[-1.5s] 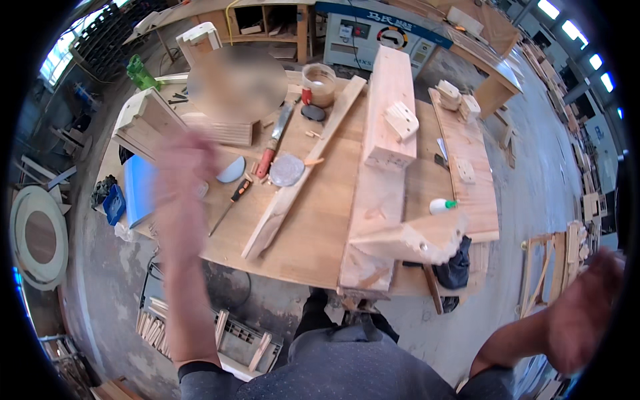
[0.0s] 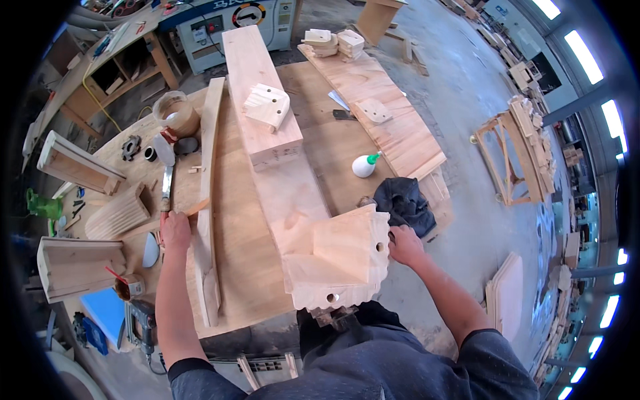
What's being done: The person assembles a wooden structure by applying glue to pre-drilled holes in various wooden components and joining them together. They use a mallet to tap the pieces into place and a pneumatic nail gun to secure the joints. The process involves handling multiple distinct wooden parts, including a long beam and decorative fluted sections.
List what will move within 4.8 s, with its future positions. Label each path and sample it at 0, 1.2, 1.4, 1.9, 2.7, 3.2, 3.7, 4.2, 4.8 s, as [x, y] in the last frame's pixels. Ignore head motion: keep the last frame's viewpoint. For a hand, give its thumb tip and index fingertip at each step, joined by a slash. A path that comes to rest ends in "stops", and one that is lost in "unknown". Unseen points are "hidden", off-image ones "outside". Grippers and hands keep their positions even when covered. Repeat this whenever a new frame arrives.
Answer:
fluted wooden corner piece: [335, 258] [335, 258] [335, 258] [335, 258] [322, 255] [322, 254] [329, 254] [337, 248] [337, 257]
wooden mallet: [392, 238] [400, 192] [405, 193] [425, 185] [434, 171] [417, 182] [440, 198] [564, 162] [396, 219]
small wooden dowels: hidden [318, 289] [298, 305] [360, 232] hidden hidden hidden hidden hidden
left hand: [180, 221]/[181, 221] [314, 295]/[315, 289] [308, 303]/[311, 293] [367, 237]/[362, 219] [355, 255]/[259, 246] [353, 252]/[283, 251] [357, 253]/[287, 248] [365, 256]/[292, 244] [357, 255]/[294, 243]
right hand: [390, 242]/[392, 230] [415, 241]/[418, 237] [420, 243]/[423, 239] [437, 246]/[437, 237] [479, 248]/[483, 200] [476, 244]/[473, 188] [491, 255]/[499, 193] [493, 281]/[524, 216] [454, 284]/[450, 234]

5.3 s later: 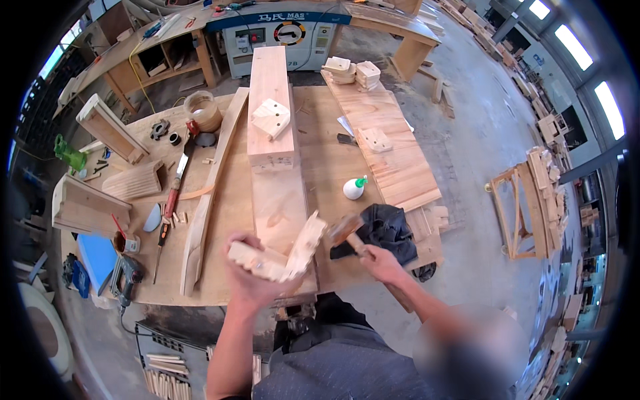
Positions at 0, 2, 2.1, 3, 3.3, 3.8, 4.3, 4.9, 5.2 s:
fluted wooden corner piece: [282, 260] [280, 234] [281, 235] [305, 202] [310, 198] [309, 200] [288, 216] [283, 237] [283, 237]
wooden mallet: [352, 236] [349, 256] stops
rounded wooden cap block with holes: [271, 117] [307, 128] [308, 135] [289, 199] [290, 200] [267, 219] [259, 223] [272, 218] [272, 218]
small wooden dowels: [260, 263] [258, 218] [259, 216] hidden hidden hidden hidden hidden hidden
left hand: [297, 270]/[247, 232] [293, 259]/[246, 194] [291, 261]/[247, 191] [299, 244]/[249, 184] [296, 244]/[250, 185] [296, 247]/[250, 187] [310, 238]/[223, 211] [221, 266]/[195, 251] [159, 273]/[148, 269]
right hand: [364, 259]/[364, 250] [330, 152]/[318, 121] [330, 160]/[317, 127] [310, 189]/[284, 180] [312, 181]/[285, 187] [328, 235]/[273, 206] [320, 238]/[273, 229] [357, 271]/[355, 244] [319, 316]/[316, 304]

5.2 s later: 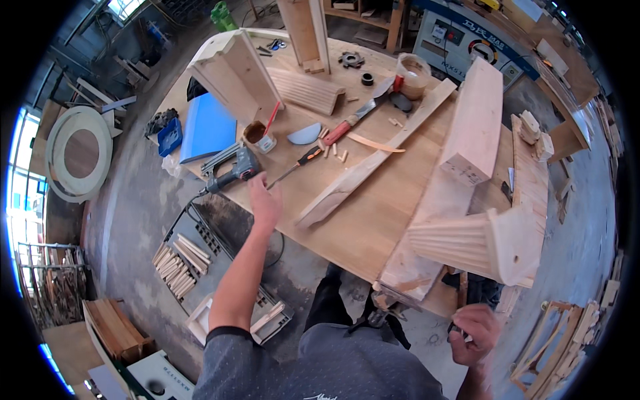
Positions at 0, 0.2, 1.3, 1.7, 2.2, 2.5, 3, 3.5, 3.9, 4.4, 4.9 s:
rounded wooden cap block with holes: [516, 243] [516, 243] [516, 243] [516, 243] [514, 257] [520, 260] [524, 261] [527, 263] [516, 264] [510, 261] [511, 259]
pneumatic nail gun: [233, 168] [235, 166] [448, 336] hidden hidden [587, 331] [585, 312] [583, 305] [579, 320] [576, 318] [578, 313]
left hand: [279, 188]/[268, 177] [253, 178]/[241, 170] [395, 359]/[411, 339] [464, 285]/[538, 252] [479, 272]/[533, 234] [481, 273]/[533, 235] [493, 261]/[531, 234] [499, 265]/[530, 236] [486, 265]/[535, 235] [474, 265]/[531, 227] [472, 261]/[532, 227]
right hand: [450, 331]/[459, 321] [426, 335]/[430, 328] [358, 363]/[364, 325] outside/[541, 376] unknown

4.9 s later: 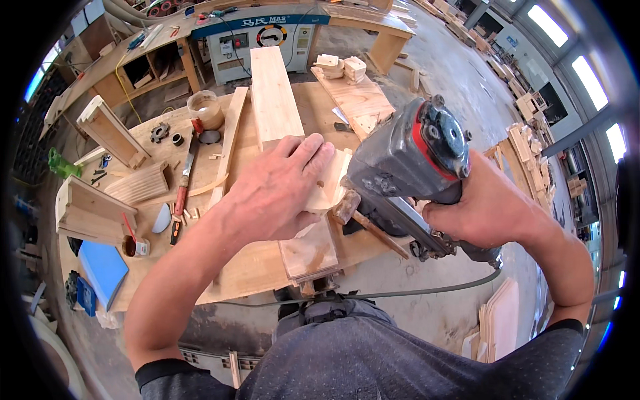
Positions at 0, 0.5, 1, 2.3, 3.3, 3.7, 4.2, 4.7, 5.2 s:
fluted wooden corner piece: [304, 211] [304, 211] [304, 211] [304, 211] [304, 211] [298, 208] [296, 210] [280, 192] [300, 207]
rounded wooden cap block with holes: [329, 183] [321, 190] [315, 202] [276, 184] [276, 184] [313, 173] [357, 279] [332, 195] hidden
pneumatic nail gun: [410, 163] [388, 180] [376, 175] [431, 138] [176, 249] [174, 255] stops
left hand: [309, 212]/[327, 145] [311, 212]/[327, 153] [313, 212]/[328, 153] [362, 325]/[326, 271] [186, 281]/[177, 271] [259, 225]/[283, 242] [291, 219]/[293, 206] [285, 211]/[282, 204] [293, 232]/[281, 218]
right hand: [434, 209]/[426, 191] [415, 238]/[400, 204] [417, 224]/[398, 206] [471, 213]/[416, 138] [345, 206]/[334, 221] [325, 169]/[316, 194] [335, 219]/[320, 190] [324, 208]/[319, 195] [346, 180]/[359, 170]

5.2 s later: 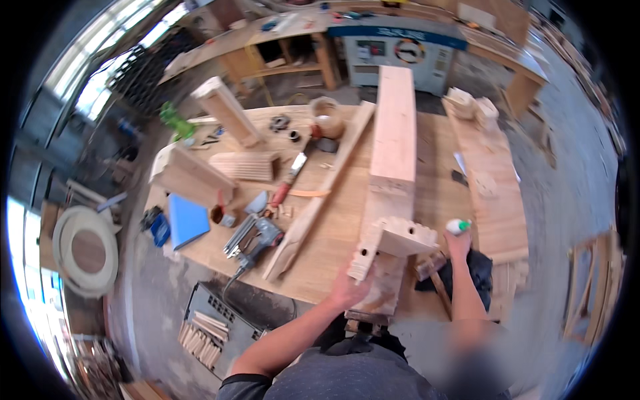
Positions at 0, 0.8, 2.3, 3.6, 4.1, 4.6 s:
fluted wooden corner piece: [388, 246] [397, 243] [394, 244] [389, 245] [393, 244] [399, 239]
white glue bottle with green nozzle: [457, 227] [528, 235] [485, 235] [448, 278] [431, 279] [487, 251]
left hand: [368, 269]/[365, 251] [382, 269]/[386, 219] [388, 267]/[390, 217] [393, 266]/[392, 216] [395, 270]/[395, 218] [390, 266]/[382, 221]
right hand: [445, 232]/[462, 225] [529, 260]/[541, 210] [486, 248]/[494, 212] [457, 288]/[460, 256] [443, 286]/[440, 254] [498, 251]/[492, 241]

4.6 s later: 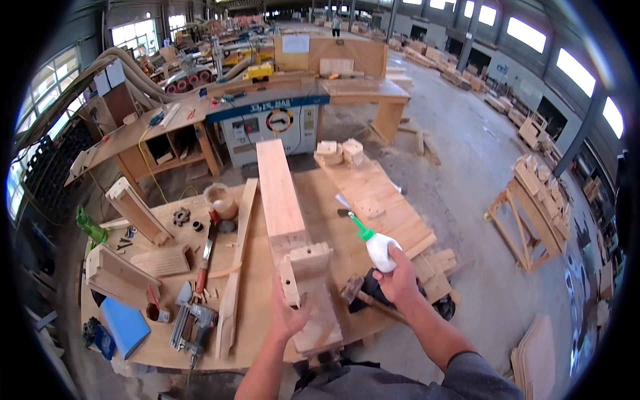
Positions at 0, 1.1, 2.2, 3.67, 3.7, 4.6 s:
wooden mallet: [358, 294] [358, 294] [349, 298] [386, 261] [384, 261] [386, 267]
white glue bottle with green nozzle: [381, 250] [352, 251] stops
small wooden dowels: hidden hidden [200, 286] hidden hidden [246, 293]
left hand: [310, 298]/[287, 267] [216, 296]/[213, 299] [205, 288]/[204, 285] [273, 231]/[268, 233] [261, 227]/[257, 230] [243, 288]/[240, 281]
right hand: [392, 246]/[384, 242] [372, 266]/[379, 249] [362, 318]/[369, 316] [393, 300]/[395, 290] stops

